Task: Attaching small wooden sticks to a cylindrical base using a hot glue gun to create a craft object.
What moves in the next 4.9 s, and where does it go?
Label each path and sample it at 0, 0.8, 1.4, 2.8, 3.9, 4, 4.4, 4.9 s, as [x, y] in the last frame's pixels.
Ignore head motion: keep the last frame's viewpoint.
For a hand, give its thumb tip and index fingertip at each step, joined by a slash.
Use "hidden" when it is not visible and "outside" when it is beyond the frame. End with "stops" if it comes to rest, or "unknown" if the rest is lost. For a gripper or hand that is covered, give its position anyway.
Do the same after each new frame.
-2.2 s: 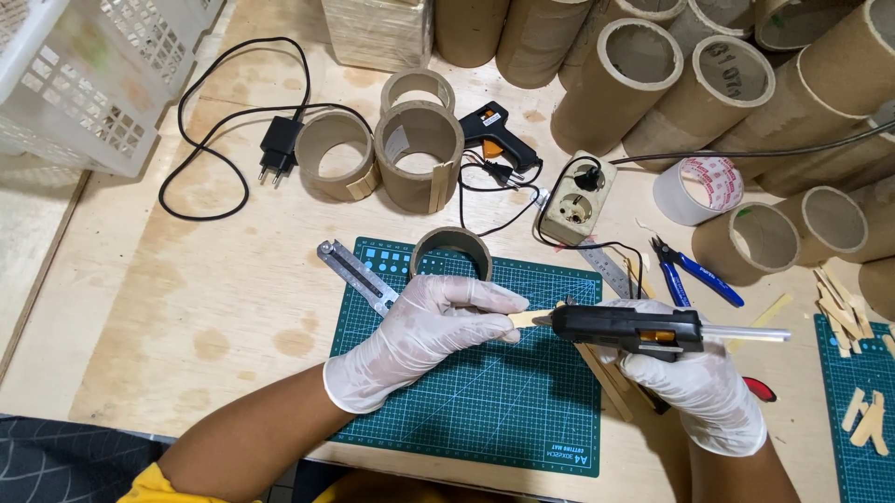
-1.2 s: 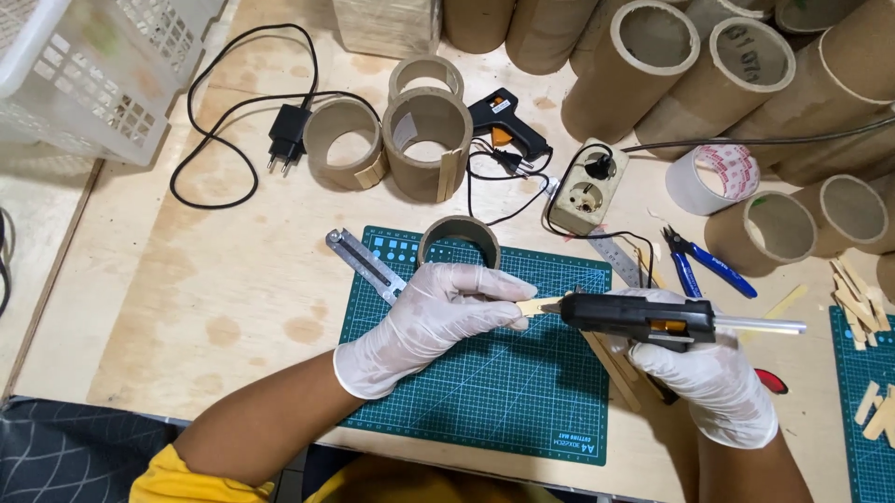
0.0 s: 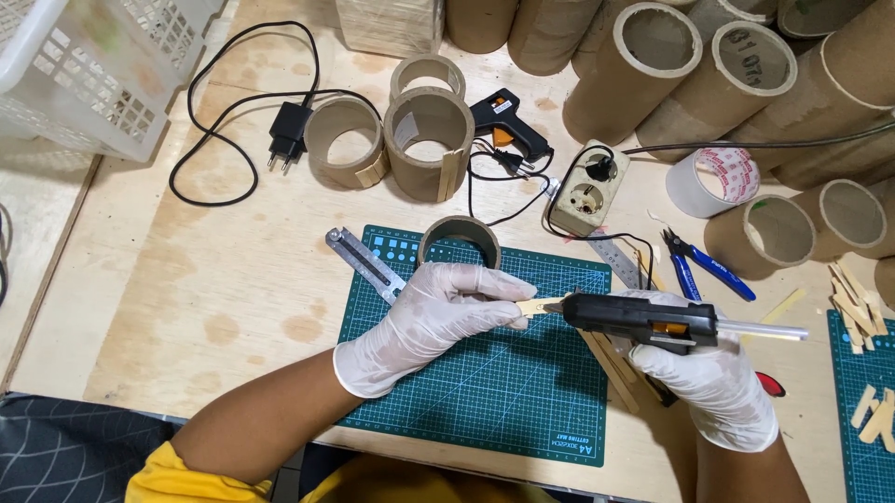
black hot glue gun with clear glue stick: [646, 321] [628, 328] [806, 229] [796, 237] stops
short cardboard ring with a row of wooden sticks: [460, 250] [460, 250] [460, 250] [463, 257] [525, 281] [539, 265] [514, 256] [520, 289]
small flat wooden stick: [540, 306] [536, 291] [540, 302] [555, 302] hidden hidden [568, 318] [541, 319]
left hand: [518, 317]/[527, 292] [516, 306]/[524, 280] [514, 304]/[525, 280] [490, 304]/[489, 248] [486, 270]/[474, 230] [500, 294]/[477, 272] [519, 303]/[528, 252] [528, 338]/[542, 270]
right hand: [628, 348]/[623, 302] [615, 350]/[625, 301] [782, 257]/[851, 205] [581, 306]/[569, 299] [597, 311]/[588, 313] [606, 307]/[600, 309] [575, 305]/[579, 311] [569, 315]/[565, 314]

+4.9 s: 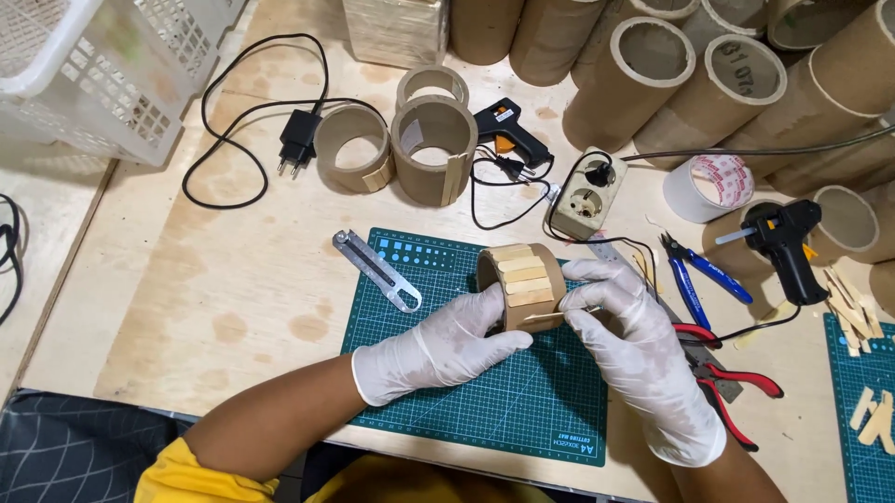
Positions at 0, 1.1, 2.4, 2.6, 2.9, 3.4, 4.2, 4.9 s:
short cardboard ring with a row of wooden sticks: [522, 288] [522, 297] [529, 302] [530, 303] [531, 306] [536, 308] [533, 300] [529, 299]
left hand: [530, 336]/[543, 272] [512, 347]/[529, 342] [532, 347]/[539, 282] [533, 350]/[542, 286] [533, 351]/[542, 290] [533, 343]/[553, 286] [537, 336]/[556, 281] [530, 343]/[552, 284]
right hand: [570, 314]/[566, 313] [565, 320]/[566, 318] [572, 327]/[569, 318] [573, 328]/[568, 318] [571, 327]/[569, 317] [572, 326]/[573, 310] [551, 340]/[540, 326] [556, 335]/[532, 323]

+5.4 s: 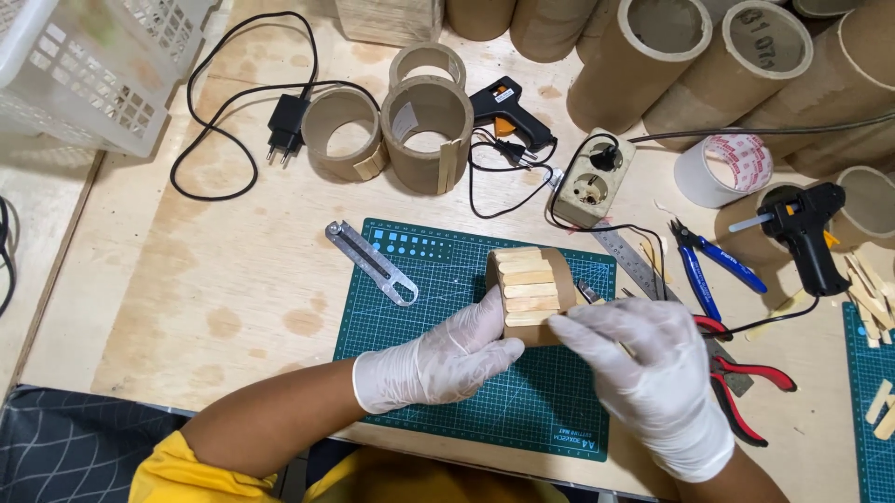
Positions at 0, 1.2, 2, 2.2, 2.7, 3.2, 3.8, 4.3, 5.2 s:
black hot glue gun with clear glue stick: [803, 228] [803, 228] [803, 228] [806, 220] [877, 209] [663, 321] [671, 321] [640, 315] [636, 315]
short cardboard ring with a row of wooden sticks: [531, 295] [476, 254] [438, 238] stops
small flat wooden stick: [529, 319] [492, 293] hidden hidden hidden hidden hidden hidden hidden
small flat wooden stick: hidden [525, 311] [525, 311] [525, 311] [524, 313] [505, 290] [511, 303] stops
left hand: [522, 343]/[546, 268] [509, 296]/[485, 293] [494, 294]/[531, 286] [501, 310]/[527, 293] [506, 303]/[508, 307] [493, 286]/[493, 268] [496, 298]/[486, 291] stops
right hand: [595, 317]/[558, 316] [615, 294]/[594, 287] [879, 247]/[878, 213] [793, 243]/[828, 216] [855, 240]/[851, 235] [630, 351]/[621, 301] [641, 335]/[635, 294] [663, 404]/[654, 379] [636, 368]/[632, 348]

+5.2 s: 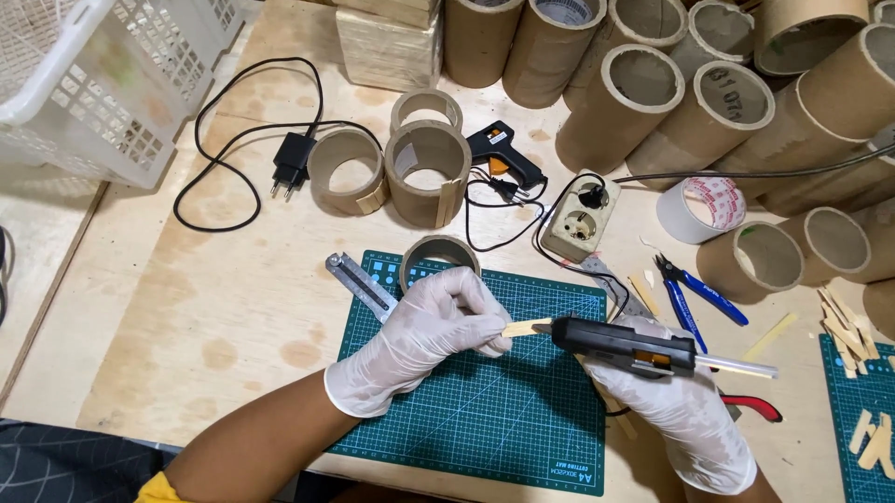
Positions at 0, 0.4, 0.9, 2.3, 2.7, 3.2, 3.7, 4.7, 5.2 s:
black hot glue gun with clear glue stick: [629, 345] [628, 351] [629, 351] [626, 355] [626, 355] [624, 355] [628, 353] [787, 257] [788, 257]
small flat wooden stick: [527, 328] [524, 326] [524, 327] [524, 328] [524, 329] [525, 327] [523, 317] [538, 331] [552, 353]
left hand: [509, 326]/[492, 318] [508, 326]/[491, 320] [502, 326]/[485, 317] [499, 326]/[485, 319] [499, 326]/[484, 319] [500, 328]/[484, 318] [500, 323]/[485, 313] [508, 326]/[489, 320] [517, 348]/[500, 339]
right hand: [631, 399]/[627, 378] [598, 368]/[595, 346] [642, 318]/[656, 312] [580, 363]/[601, 351] [581, 358]/[606, 353] [581, 358]/[612, 358] [614, 344]/[624, 353] [776, 277]/[829, 258] [580, 354]/[582, 359]

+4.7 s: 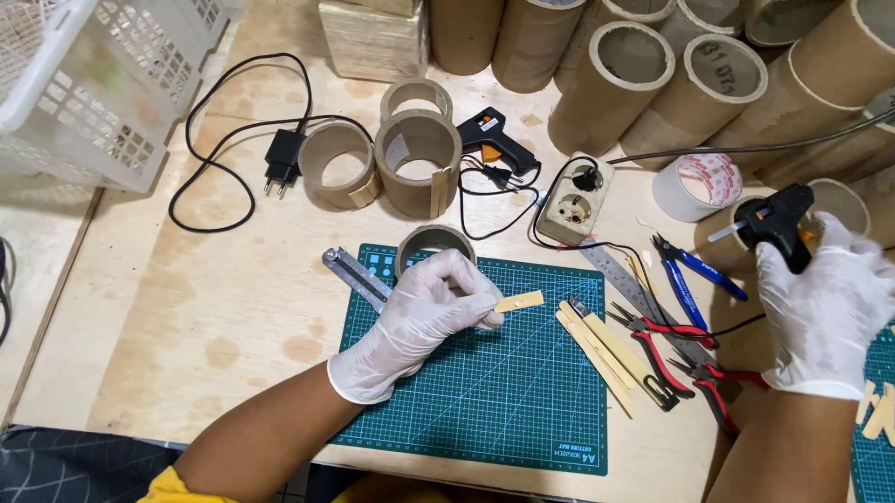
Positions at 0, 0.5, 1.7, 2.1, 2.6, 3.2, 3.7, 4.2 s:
short cardboard ring with a row of wooden sticks: [435, 256] [435, 256] [434, 254] [444, 257] [519, 293] stops
small flat wooden stick: [519, 302] [530, 323] [548, 383] [563, 338] [536, 326] [522, 321] stops
left hand: [495, 302]/[477, 297] [504, 323]/[488, 316] [469, 289]/[463, 257] [451, 300]/[454, 288] [520, 333]/[523, 277] [518, 338]/[523, 276] [517, 357]/[501, 283] [515, 341]/[508, 281]
right hand: [768, 245]/[820, 223] [569, 327]/[569, 331] [563, 365]/[569, 376] [579, 332]/[576, 336] [564, 316]/[556, 323] [548, 315]/[550, 323] [550, 314]/[550, 318] [544, 316]/[547, 311]

